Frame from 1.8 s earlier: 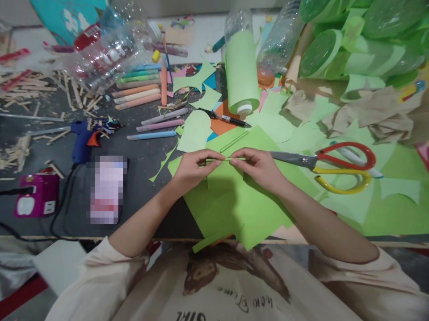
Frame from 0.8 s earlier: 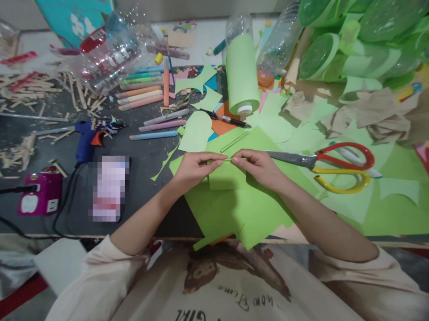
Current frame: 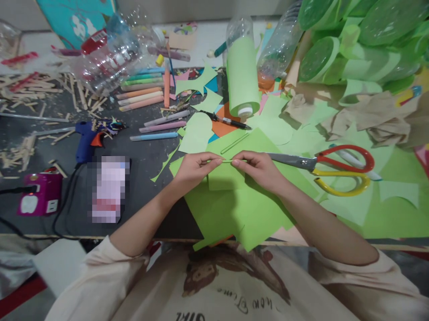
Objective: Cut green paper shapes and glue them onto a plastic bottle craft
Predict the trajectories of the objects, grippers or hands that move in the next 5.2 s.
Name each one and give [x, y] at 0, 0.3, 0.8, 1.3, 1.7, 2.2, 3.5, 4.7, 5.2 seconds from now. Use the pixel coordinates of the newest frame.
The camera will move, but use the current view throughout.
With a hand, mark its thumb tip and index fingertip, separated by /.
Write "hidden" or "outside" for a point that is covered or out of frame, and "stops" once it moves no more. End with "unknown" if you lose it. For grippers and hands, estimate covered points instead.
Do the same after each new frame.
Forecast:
left hand: [223, 161]/[223, 165] [225, 163]/[223, 168] [224, 163]/[223, 168] [228, 165]/[228, 164] [225, 162]/[223, 167] [225, 163]/[225, 164] [223, 161]/[224, 164] [223, 163]/[223, 163] [228, 164]/[221, 173]

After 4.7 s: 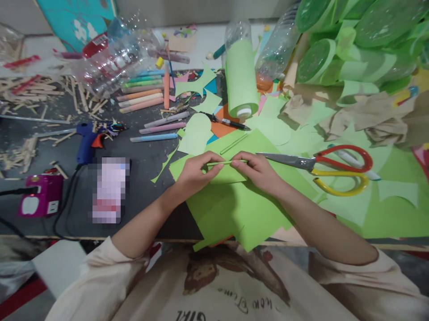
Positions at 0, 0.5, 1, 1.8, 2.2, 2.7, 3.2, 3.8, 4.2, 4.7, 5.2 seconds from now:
left hand: [222, 164]/[222, 163] [228, 164]/[221, 174] [226, 166]/[223, 172] [222, 163]/[218, 168] [221, 160]/[220, 166] [222, 163]/[222, 165] [224, 161]/[219, 161] [225, 161]/[223, 163] [224, 161]/[224, 167] [225, 160]/[224, 165] [225, 163]/[225, 163]

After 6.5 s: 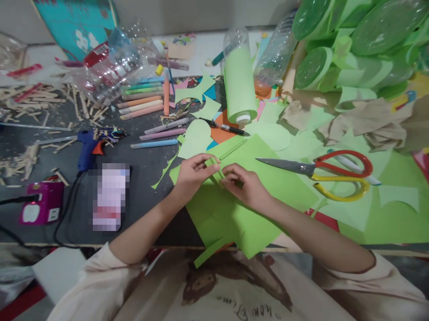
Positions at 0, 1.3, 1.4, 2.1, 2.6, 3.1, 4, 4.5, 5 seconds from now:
green paper piece rolled into a thin tube: [218, 174] [236, 164] [236, 165] [246, 153] [248, 151] [248, 153] [242, 162] [239, 167] [238, 167]
blue hot glue gun: [89, 145] [89, 145] [92, 140] [179, 129] [195, 146] [200, 149] [195, 143] [188, 137] [123, 133]
left hand: [225, 166]/[217, 166] [117, 140]/[110, 140] [110, 146]/[87, 150] [182, 152]/[167, 129] [192, 160]/[183, 140] [193, 162]/[188, 145] [190, 158]/[184, 138] [186, 155]/[178, 136] [146, 150]/[121, 136]
right hand: [221, 182]/[223, 180] [233, 167]/[239, 166] [232, 167]/[239, 165] [246, 155]/[249, 155] [248, 151]/[254, 153] [246, 152]/[253, 154] [238, 166]/[245, 163] [233, 177]/[241, 168] [232, 175]/[241, 168]

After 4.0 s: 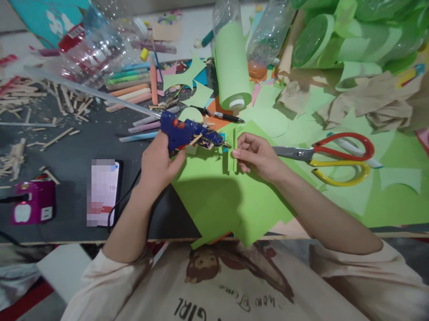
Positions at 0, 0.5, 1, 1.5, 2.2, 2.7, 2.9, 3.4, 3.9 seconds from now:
blue hot glue gun: [184, 133] [176, 126] [103, 123] [69, 140] [71, 144] stops
left hand: [182, 150]/[175, 129] [178, 147]/[169, 127] [133, 143]/[105, 129] [91, 142]/[83, 129] [228, 166]/[223, 143] [227, 167]/[222, 142] [225, 166]/[223, 143] [222, 163]/[219, 142] [223, 163]/[222, 151]
right hand: [230, 154]/[238, 152] [226, 166]/[235, 157] [224, 164]/[235, 157] [226, 159]/[236, 155] [225, 156]/[231, 149] [224, 155]/[228, 153] [224, 158]/[229, 157] [224, 159]/[231, 157] [229, 155]/[232, 152]

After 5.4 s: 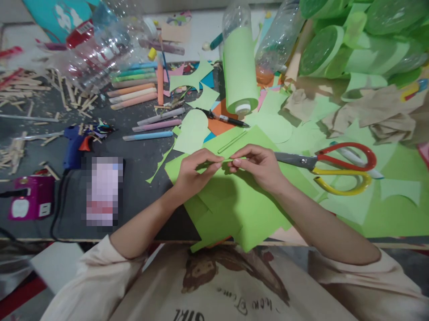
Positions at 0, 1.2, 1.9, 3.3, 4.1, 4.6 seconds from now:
green paper piece rolled into a thin tube: [227, 160] [227, 154] [233, 143] [228, 153] [233, 149] [217, 145]
left hand: [224, 166]/[223, 166] [213, 158]/[213, 158] [202, 143]/[201, 144] [196, 145]/[193, 170] [194, 140]/[192, 156] [193, 148]/[196, 155]
right hand: [232, 164]/[233, 160] [241, 150]/[241, 150] [249, 142]/[249, 142] [241, 151]/[242, 150] [245, 146]/[243, 149] [275, 130]/[277, 122]

